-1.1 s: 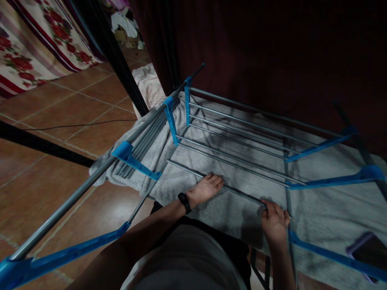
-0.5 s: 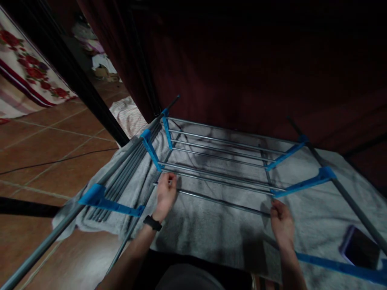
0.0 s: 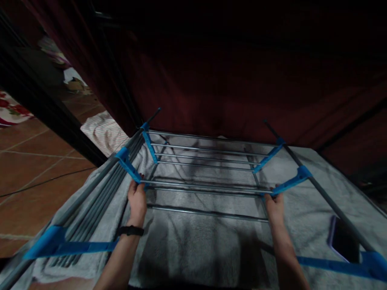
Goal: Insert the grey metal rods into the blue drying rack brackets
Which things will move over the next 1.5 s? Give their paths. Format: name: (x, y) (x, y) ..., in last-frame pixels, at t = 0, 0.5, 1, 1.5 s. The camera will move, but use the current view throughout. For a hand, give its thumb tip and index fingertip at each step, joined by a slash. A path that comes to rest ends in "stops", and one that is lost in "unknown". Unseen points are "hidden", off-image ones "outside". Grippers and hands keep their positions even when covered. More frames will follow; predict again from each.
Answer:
drying rack frame with blue brackets: (204, 184) (205, 176) stops
left hand: (144, 182)/(143, 178) (150, 168)/(148, 169) (149, 166)/(146, 169) (149, 179)/(141, 176)
right hand: (266, 192)/(270, 187) (265, 183)/(266, 180) (264, 179)/(264, 176) (261, 194)/(268, 187)

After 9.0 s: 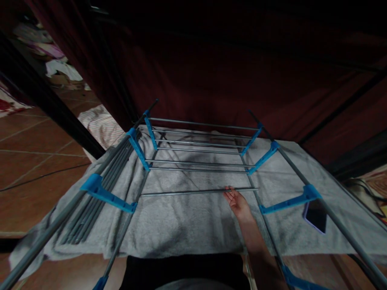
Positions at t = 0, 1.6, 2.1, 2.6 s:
grey metal rod: (200, 191) (206, 191) (206, 192) (211, 192)
right hand: (230, 190)/(232, 189) (232, 194)/(234, 194) (233, 194)/(234, 195) (236, 197)/(238, 197)

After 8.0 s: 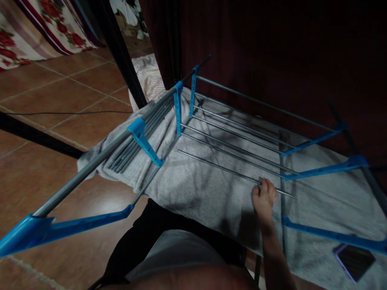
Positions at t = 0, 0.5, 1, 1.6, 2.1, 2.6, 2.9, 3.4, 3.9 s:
grey metal rod: (230, 171) (230, 172) (230, 172) (232, 173) (233, 174) (234, 173) (233, 172) (233, 178) (221, 173)
crumpled white tissue: hidden (210, 229) (221, 241) (169, 230) (151, 213) (142, 203) (142, 203) (142, 203) hidden
right hand: (257, 188)/(260, 179) (260, 190)/(261, 183) (260, 191)/(261, 183) (261, 191)/(262, 183) (263, 193)/(269, 185) (272, 195)/(275, 189) (267, 192)/(267, 188) (273, 195)/(273, 191) (288, 198)/(291, 202)

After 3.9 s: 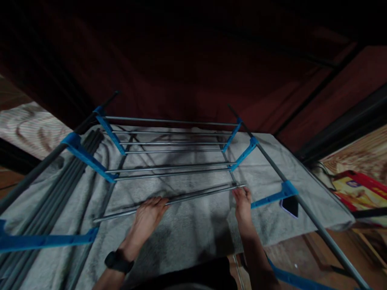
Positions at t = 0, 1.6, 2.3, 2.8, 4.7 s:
grey metal rod: (178, 200) (186, 192) (186, 194) (190, 191) (176, 194)
left hand: (168, 205)/(169, 204) (148, 203)/(156, 193) (151, 202)/(157, 195) (145, 203)/(153, 193) unknown

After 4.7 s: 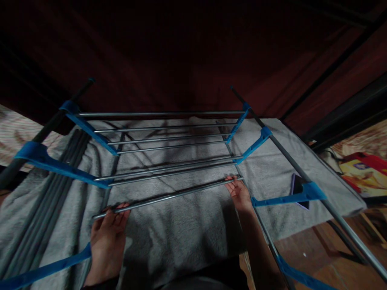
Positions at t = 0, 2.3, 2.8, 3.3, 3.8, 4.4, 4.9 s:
right hand: (234, 179)/(235, 179) (234, 180)/(235, 184) (231, 180)/(234, 183) (227, 179)/(230, 183) (236, 176)/(239, 177) (235, 178)/(237, 179) (212, 189)/(213, 187)

